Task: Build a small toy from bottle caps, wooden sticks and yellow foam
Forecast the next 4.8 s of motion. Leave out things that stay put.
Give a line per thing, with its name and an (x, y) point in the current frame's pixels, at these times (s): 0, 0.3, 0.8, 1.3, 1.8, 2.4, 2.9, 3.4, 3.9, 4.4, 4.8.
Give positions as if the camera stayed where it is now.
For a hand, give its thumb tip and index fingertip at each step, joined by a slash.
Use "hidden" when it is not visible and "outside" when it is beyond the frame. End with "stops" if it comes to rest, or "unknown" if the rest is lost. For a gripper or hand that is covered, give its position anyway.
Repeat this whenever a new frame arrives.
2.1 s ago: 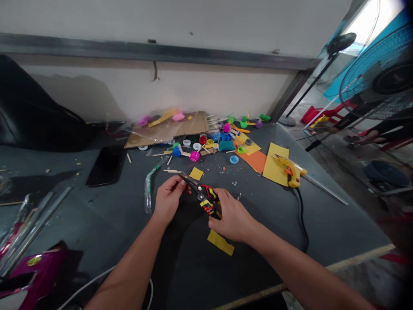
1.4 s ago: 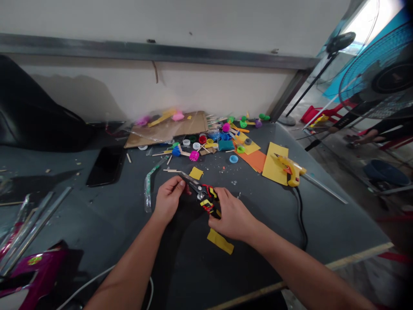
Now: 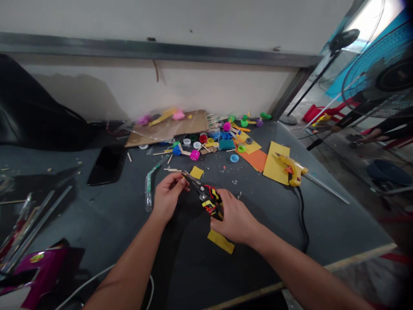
thin yellow stick: (183, 175) (183, 175) (183, 175) (183, 176) (183, 176) (183, 176) (183, 177) (184, 176) (189, 180) (191, 180) (191, 182)
yellow and black snips: (207, 196) (207, 196) (208, 197) (208, 197) (208, 198) (209, 197) (210, 197) (221, 183) (227, 182) stops
left hand: (188, 180)/(187, 177) (187, 180)/(186, 177) (186, 180)/(186, 178) (185, 180)/(185, 177) (185, 179)/(186, 177) (184, 180)/(186, 179) (184, 179)/(186, 177) (185, 177)/(187, 176) (188, 180)/(192, 184) stops
right hand: (214, 218)/(213, 195) (215, 218)/(212, 195) (215, 219)/(211, 195) (217, 218)/(211, 196) (216, 217)/(213, 196) (215, 218)/(211, 197) (217, 216)/(213, 196) (224, 199)/(228, 176) (214, 184)/(210, 176) (192, 182)/(192, 181) (194, 183)/(195, 184)

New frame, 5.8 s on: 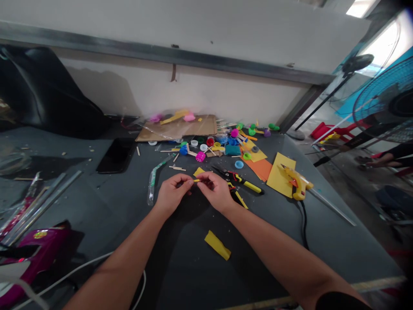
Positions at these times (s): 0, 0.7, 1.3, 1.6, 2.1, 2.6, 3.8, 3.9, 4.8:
thin yellow stick: (196, 181) (196, 180) (193, 182) (193, 180) (194, 179) (195, 181) (192, 176) (186, 171) (173, 165)
wooden stick toy with blue and magenta bottle caps: (192, 153) (192, 153) (192, 153) (192, 153) (192, 153) (192, 153) (192, 153) (192, 153) (199, 184)
left hand: (193, 181)/(193, 182) (194, 183)/(194, 182) (195, 183)/(195, 183) (193, 182)/(193, 179) (192, 179)/(193, 181) (194, 182)/(195, 186) (188, 176)/(189, 178) (183, 172)/(184, 175) (167, 168)/(170, 169)
right hand: (200, 183)/(197, 179) (201, 180)/(197, 181) (200, 180)/(196, 181) (201, 178)/(200, 180) (199, 180)/(198, 179) (199, 180)/(197, 184) (202, 177)/(200, 170) (203, 171)/(202, 163) (207, 192)/(206, 185)

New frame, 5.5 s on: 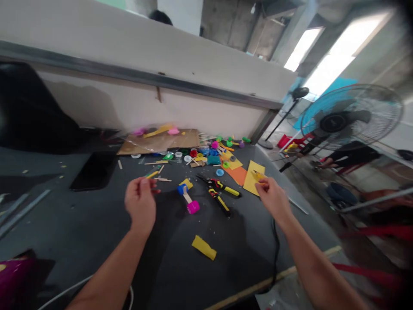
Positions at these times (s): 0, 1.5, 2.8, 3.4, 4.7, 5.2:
yellow hot glue gun: (262, 180) (224, 180) (208, 189) stops
left hand: (148, 179)/(151, 180) (184, 194)/(184, 186) stops
right hand: (255, 185)/(258, 184) (224, 186)/(216, 186) (206, 196)/(205, 192) stops

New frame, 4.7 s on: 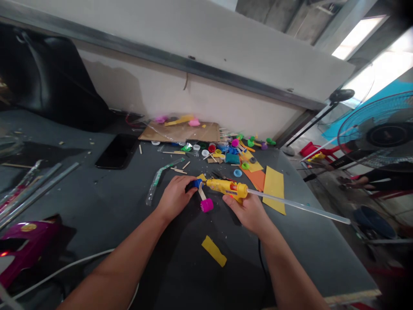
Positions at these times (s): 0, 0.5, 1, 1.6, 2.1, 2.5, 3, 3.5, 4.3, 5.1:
yellow hot glue gun: (229, 189) (230, 188) (229, 188) (228, 188) (228, 188) (229, 188) (229, 188) (231, 188) (233, 187) (298, 170)
right hand: (225, 196)/(222, 192) (225, 196)/(222, 191) (225, 196)/(222, 191) (224, 196)/(221, 191) (223, 196)/(221, 191) (225, 195)/(223, 192) (224, 195)/(222, 191) (226, 195)/(224, 194) (227, 193)/(225, 198) (300, 177)/(280, 172)

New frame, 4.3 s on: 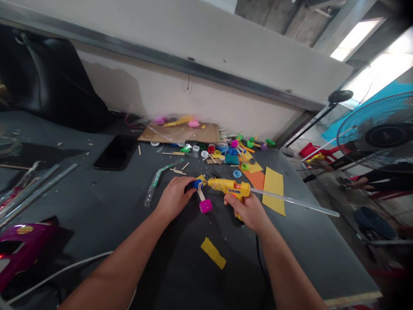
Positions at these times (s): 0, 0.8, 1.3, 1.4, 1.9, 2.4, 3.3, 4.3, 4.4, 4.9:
thin yellow stick: hidden hidden hidden hidden hidden (183, 180) (204, 177) (203, 186) stops
yellow hot glue gun: (232, 188) (296, 171) (291, 201) stops
left hand: (195, 189)/(198, 180) (195, 188)/(197, 180) (194, 187)/(197, 180) (194, 187)/(197, 180) (195, 193)/(199, 183) (163, 179)/(166, 171) (187, 185)/(191, 176) (196, 188)/(200, 186) stops
right hand: (226, 195)/(224, 199) (299, 178)/(279, 172) (290, 201)/(289, 204) (289, 201)/(291, 211) (237, 164)/(236, 165) (198, 170)/(196, 171) (207, 182)/(207, 179) (207, 187)/(207, 186) stops

